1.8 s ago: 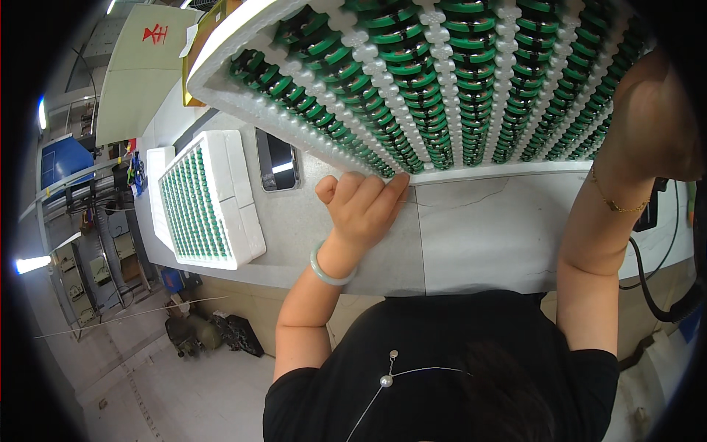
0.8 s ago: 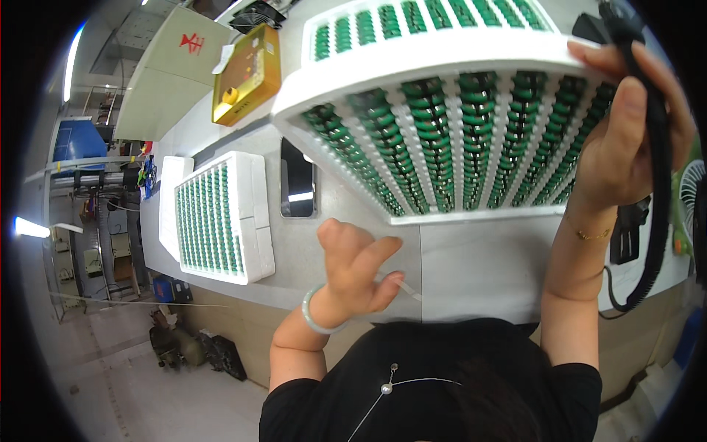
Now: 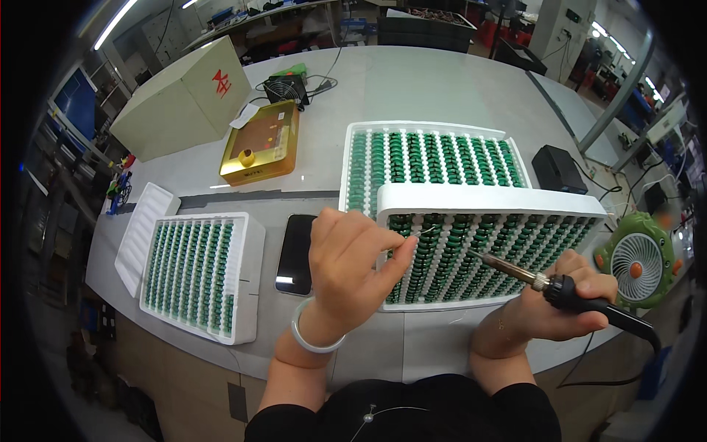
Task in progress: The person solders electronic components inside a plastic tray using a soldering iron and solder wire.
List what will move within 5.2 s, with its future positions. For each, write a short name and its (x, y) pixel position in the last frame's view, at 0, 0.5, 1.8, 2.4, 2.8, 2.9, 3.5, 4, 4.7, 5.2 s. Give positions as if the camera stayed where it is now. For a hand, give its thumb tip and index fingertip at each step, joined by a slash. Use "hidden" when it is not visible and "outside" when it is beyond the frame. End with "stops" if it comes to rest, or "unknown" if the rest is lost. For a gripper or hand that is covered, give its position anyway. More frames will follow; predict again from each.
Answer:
black-handled soldering iron: (560, 292) (518, 259) (503, 243) (512, 246) (581, 264) (579, 257) (575, 259) (526, 249) (513, 238) (515, 238)
thin solder wire: (416, 234) (415, 228) hidden (402, 227) (388, 235) (384, 238) (415, 246) (425, 235) stops
right hand: (602, 333)/(579, 281) (562, 299)/(542, 256) (542, 294)/(525, 242) (548, 301)/(534, 244) (613, 291)/(598, 250) (609, 290)/(595, 243) (612, 298)/(595, 252) (556, 304)/(546, 250) (540, 266)/(533, 233) (545, 268)/(538, 231)

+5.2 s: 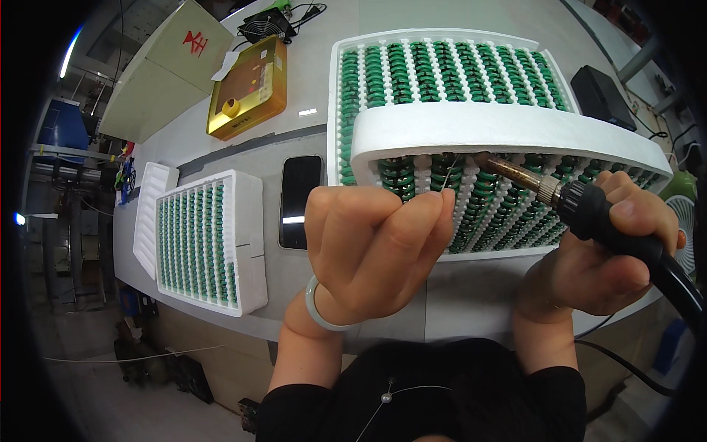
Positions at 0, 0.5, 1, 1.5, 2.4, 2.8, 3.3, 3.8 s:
black-handled soldering iron: (585, 209) (589, 209) (592, 209) (618, 236) (577, 224) (569, 217) (573, 219) (581, 223)
thin solder wire: (444, 187) (444, 189) (448, 186) (425, 200) (442, 192) (443, 193) (445, 191) (433, 204)
left hand: (429, 202)/(430, 200) (430, 203)/(434, 200) (433, 199)/(440, 198) (412, 213)/(412, 218) (426, 202)/(426, 210) (429, 204)/(428, 210) (430, 202)/(432, 210) (418, 214)/(416, 222)
right hand: (629, 287)/(617, 199) (620, 308)/(619, 207) (635, 310)/(622, 207) (649, 330)/(643, 252) (615, 321)/(612, 229) (625, 288)/(595, 210) (620, 291)/(603, 193) (614, 303)/(606, 212)

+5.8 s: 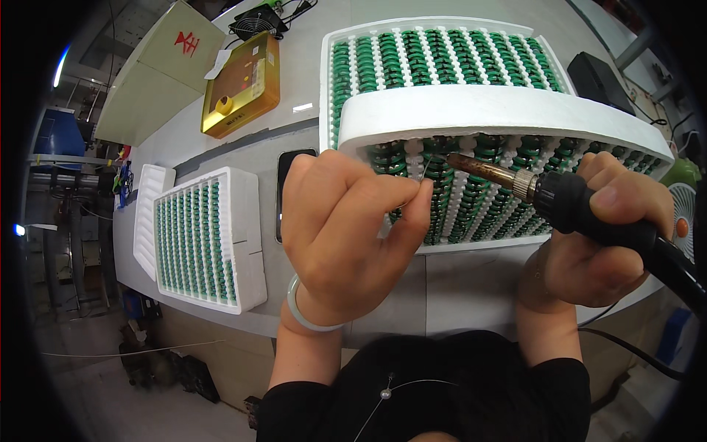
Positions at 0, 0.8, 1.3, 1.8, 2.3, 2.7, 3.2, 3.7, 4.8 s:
black-handled soldering iron: (563, 200) (563, 197) (594, 209) (565, 220) (543, 210) (537, 205) (538, 206) (536, 204) (612, 241)
thin solder wire: (423, 178) (423, 173) (402, 183) (420, 187) (420, 186) (420, 185) (420, 183) (421, 184) (433, 214)
left hand: (409, 186)/(406, 191) (409, 182)/(406, 186) (398, 191)/(389, 192) (402, 198)/(402, 192) (401, 200)/(402, 195) unknown
right hand: (631, 298)/(614, 200) (639, 286)/(621, 199) (645, 304)/(626, 205) (621, 310)/(602, 216) (626, 323)/(610, 227) (632, 324)/(615, 226) (636, 330)/(621, 233) (635, 335)/(621, 235) (654, 317)/(631, 236)

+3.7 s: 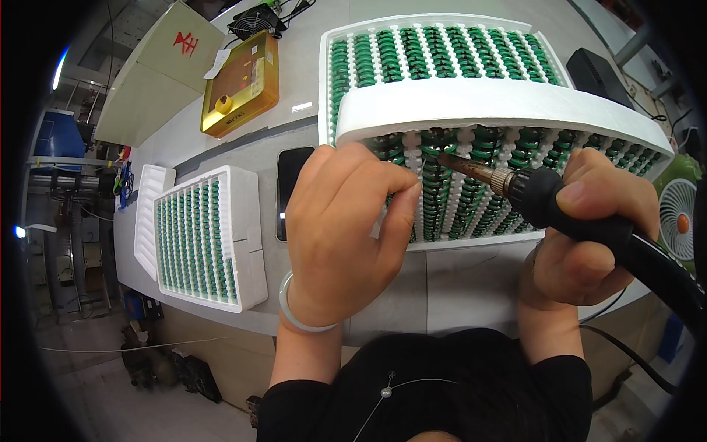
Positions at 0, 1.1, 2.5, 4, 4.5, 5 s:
black-handled soldering iron: (536, 196) (613, 233) (564, 193) hidden hidden hidden
thin solder wire: (420, 178) (432, 208) (441, 185) (421, 181) (410, 185) (396, 190)
left hand: (403, 189)/(402, 187) (413, 218)/(412, 211) (425, 198)/(426, 191) (402, 188)/(402, 182) unknown
right hand: (639, 328)/(622, 227) (658, 309)/(633, 228) (619, 257)/(590, 186) unknown

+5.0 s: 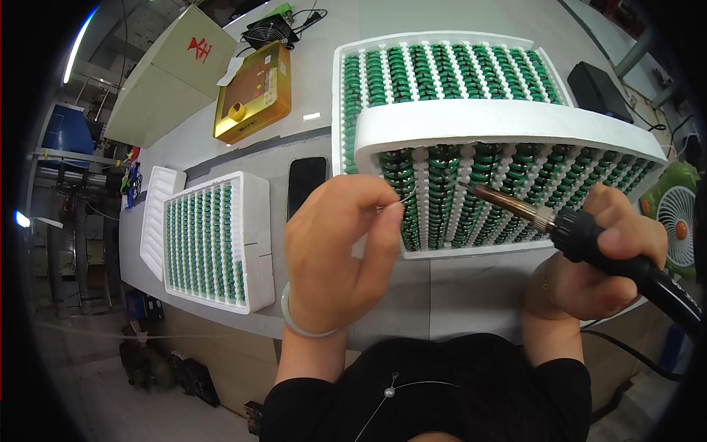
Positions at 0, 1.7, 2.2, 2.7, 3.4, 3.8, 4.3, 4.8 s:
black-handled soldering iron: hidden (524, 214) (528, 218) (527, 218) (555, 232) (564, 220) (552, 214) (542, 206)
thin solder wire: (402, 200) (420, 203) (420, 201) (423, 200) (418, 200) (426, 218) (433, 205) (434, 205)
left hand: (395, 208)/(392, 204) (410, 213)/(408, 205) (413, 213)/(409, 202) (415, 210)/(409, 201) (409, 212)/(405, 201) (422, 225)/(416, 219) (425, 211)/(421, 207) (426, 213)/(422, 209)

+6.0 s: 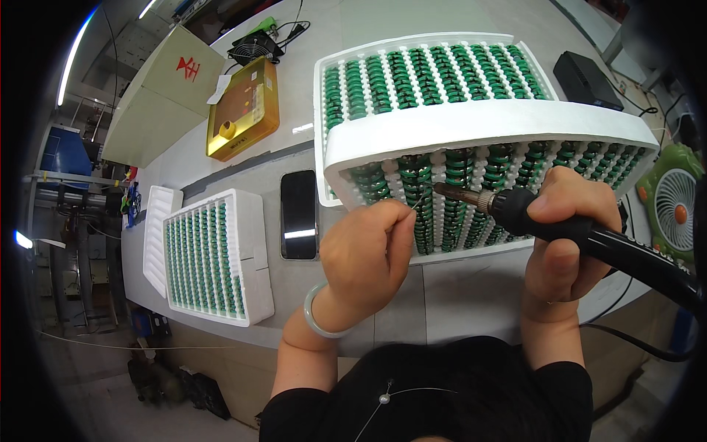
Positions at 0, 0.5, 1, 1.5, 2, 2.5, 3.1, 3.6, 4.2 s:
black-handled soldering iron: (515, 210) (550, 219) (551, 256) (530, 225) (503, 229) (494, 226) (484, 220) stops
thin solder wire: (415, 209) (390, 220) (385, 226) (405, 218) (395, 224) stops
left hand: (407, 217)/(402, 211) (383, 228)/(372, 221) (379, 235)/(369, 231) (400, 228)/(393, 225) (392, 232)/(386, 231) stops
right hand: (533, 276)/(533, 207) (586, 302)/(570, 215) (599, 311)/(583, 239) (576, 287)/(558, 216) (541, 292)/(533, 224) (530, 293)/(522, 221) (521, 285)/(514, 215) (519, 291)/(514, 216) (522, 294)/(518, 218)

